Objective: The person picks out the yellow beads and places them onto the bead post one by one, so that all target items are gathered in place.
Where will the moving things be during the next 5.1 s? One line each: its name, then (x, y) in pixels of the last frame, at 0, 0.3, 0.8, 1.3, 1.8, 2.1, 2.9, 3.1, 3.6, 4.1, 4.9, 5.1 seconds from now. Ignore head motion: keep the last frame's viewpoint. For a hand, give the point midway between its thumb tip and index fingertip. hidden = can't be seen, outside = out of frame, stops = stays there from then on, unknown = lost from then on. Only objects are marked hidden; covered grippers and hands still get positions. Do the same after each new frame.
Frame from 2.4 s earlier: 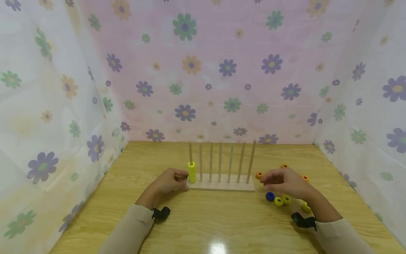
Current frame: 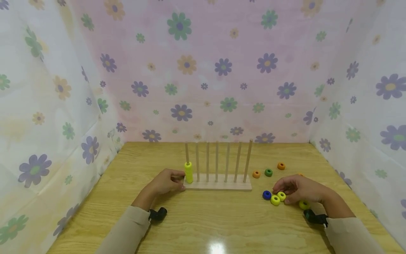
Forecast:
yellow bead: (282, 196) (281, 196) (281, 193) (277, 188) (272, 178) (267, 172) (255, 165) (253, 164) (248, 161) (243, 159) (235, 154) (232, 153)
right hand: (284, 196) (284, 196) (284, 194) (282, 189) (275, 181) (271, 175) (260, 168) (258, 167) (254, 166) (249, 163) (240, 159) (238, 158)

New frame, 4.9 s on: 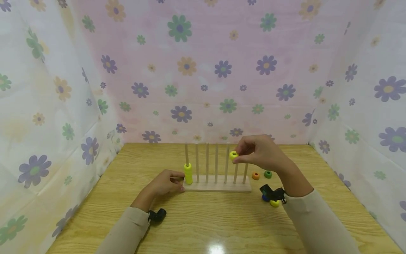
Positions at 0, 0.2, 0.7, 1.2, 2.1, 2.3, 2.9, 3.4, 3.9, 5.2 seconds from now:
yellow bead: (234, 155) (231, 153) (224, 150) (217, 148) (206, 146) (204, 146) (198, 145) (193, 142) (189, 142) (187, 140)
right hand: (239, 160) (237, 158) (231, 155) (223, 152) (212, 150) (210, 150) (204, 149) (199, 148) (195, 147) (193, 144)

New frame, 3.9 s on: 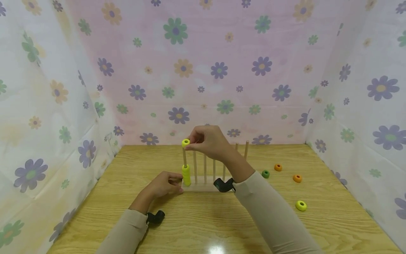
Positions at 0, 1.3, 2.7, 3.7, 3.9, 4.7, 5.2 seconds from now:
yellow bead: (186, 143) (184, 141) (183, 145) (183, 146) (183, 146) (183, 146) (185, 164)

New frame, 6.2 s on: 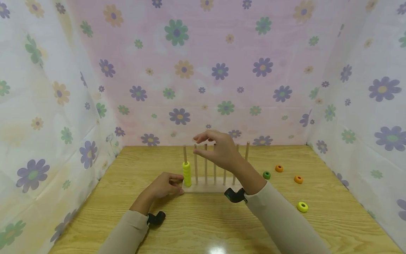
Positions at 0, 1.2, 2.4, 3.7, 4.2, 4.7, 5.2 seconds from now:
yellow bead: (303, 207) (303, 207) (303, 207) (303, 207) (298, 203) (296, 197) (296, 197)
right hand: (199, 148) (230, 166) (265, 179) (307, 200) (305, 198) (304, 193) (302, 195)

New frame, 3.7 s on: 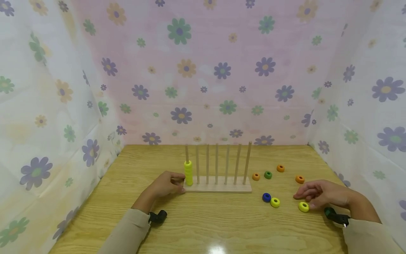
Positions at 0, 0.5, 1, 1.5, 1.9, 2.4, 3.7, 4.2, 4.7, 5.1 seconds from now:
yellow bead: (304, 207) (300, 203) (298, 197) (298, 197) (295, 193) (294, 186) (281, 176) (275, 169) (269, 165) (265, 159)
right hand: (309, 200) (307, 198) (305, 194) (304, 195) (302, 192) (299, 185) (286, 175) (281, 169) (274, 165) (270, 159)

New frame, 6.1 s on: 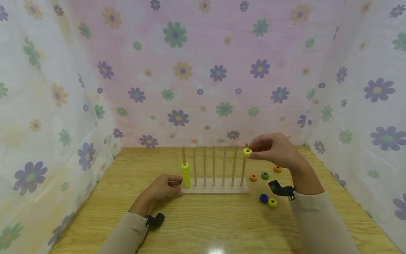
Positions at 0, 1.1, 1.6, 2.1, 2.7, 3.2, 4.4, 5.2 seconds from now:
yellow bead: (247, 152) (235, 149) (227, 148) (221, 148) (213, 148) (206, 148) (190, 144) (184, 145)
right hand: (253, 153) (241, 151) (233, 150) (226, 149) (218, 150) (211, 149) (194, 146) (188, 145)

